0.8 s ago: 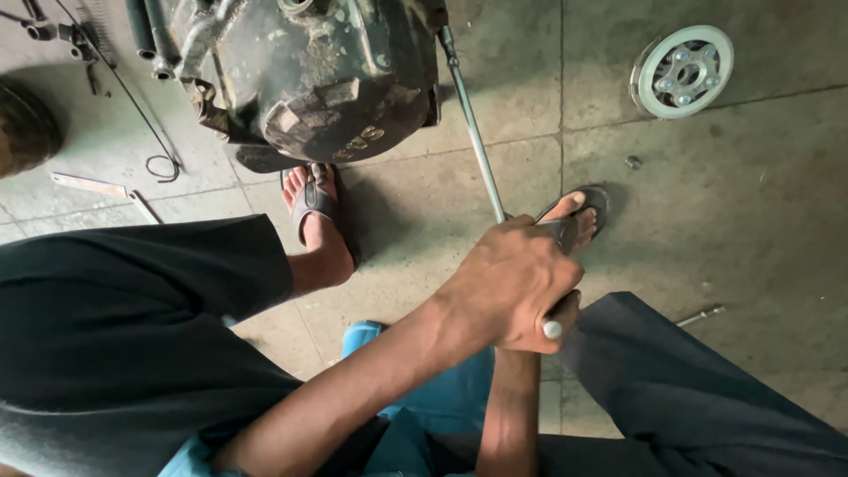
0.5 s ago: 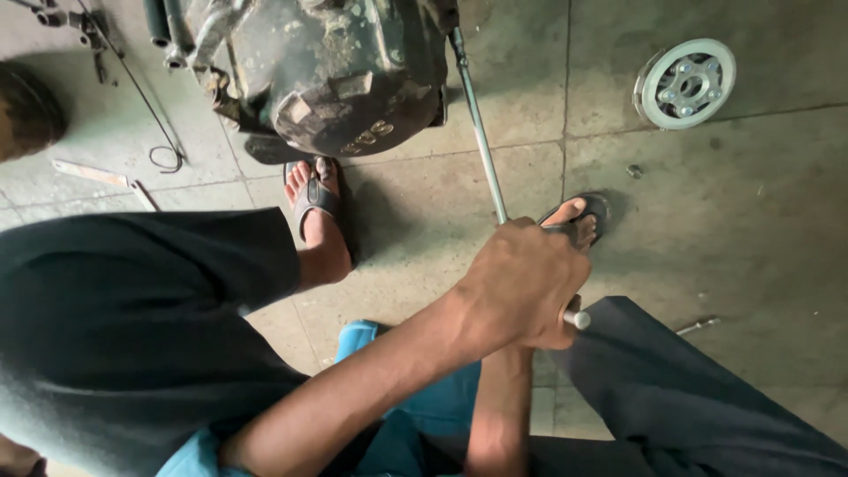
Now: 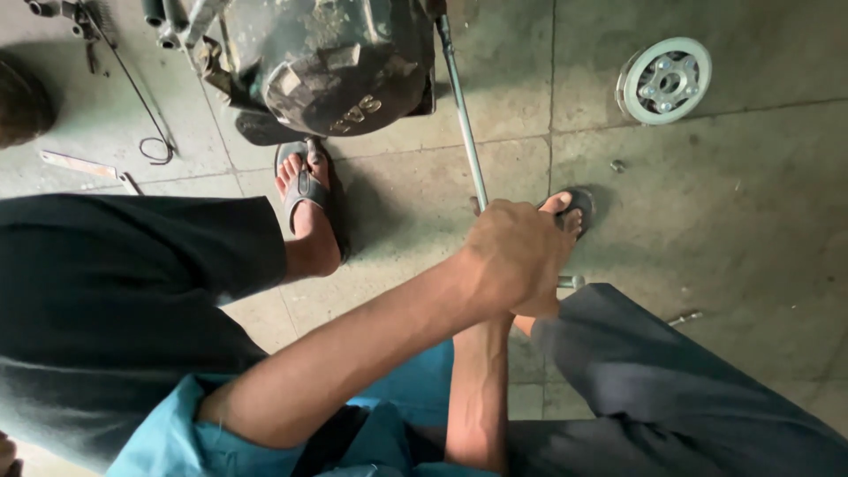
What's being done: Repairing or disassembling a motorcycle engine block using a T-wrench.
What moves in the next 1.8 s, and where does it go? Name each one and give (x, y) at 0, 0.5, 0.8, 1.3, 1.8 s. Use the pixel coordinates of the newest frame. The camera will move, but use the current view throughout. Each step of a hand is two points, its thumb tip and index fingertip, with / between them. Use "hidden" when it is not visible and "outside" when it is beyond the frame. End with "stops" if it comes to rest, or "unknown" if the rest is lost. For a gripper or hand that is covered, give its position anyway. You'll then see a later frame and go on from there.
long steel T-handle socket wrench: (480, 188) (505, 183) (529, 187) (522, 185) (511, 158)
left hand: (531, 291)/(559, 226) (538, 312)/(532, 270) (494, 281)/(581, 224) (544, 215)/(542, 202) (550, 204)/(541, 186)
right hand: (507, 319)/(521, 304) (550, 244)/(557, 232) (555, 242)/(556, 230) (526, 292)/(536, 260) (512, 278)/(516, 247)

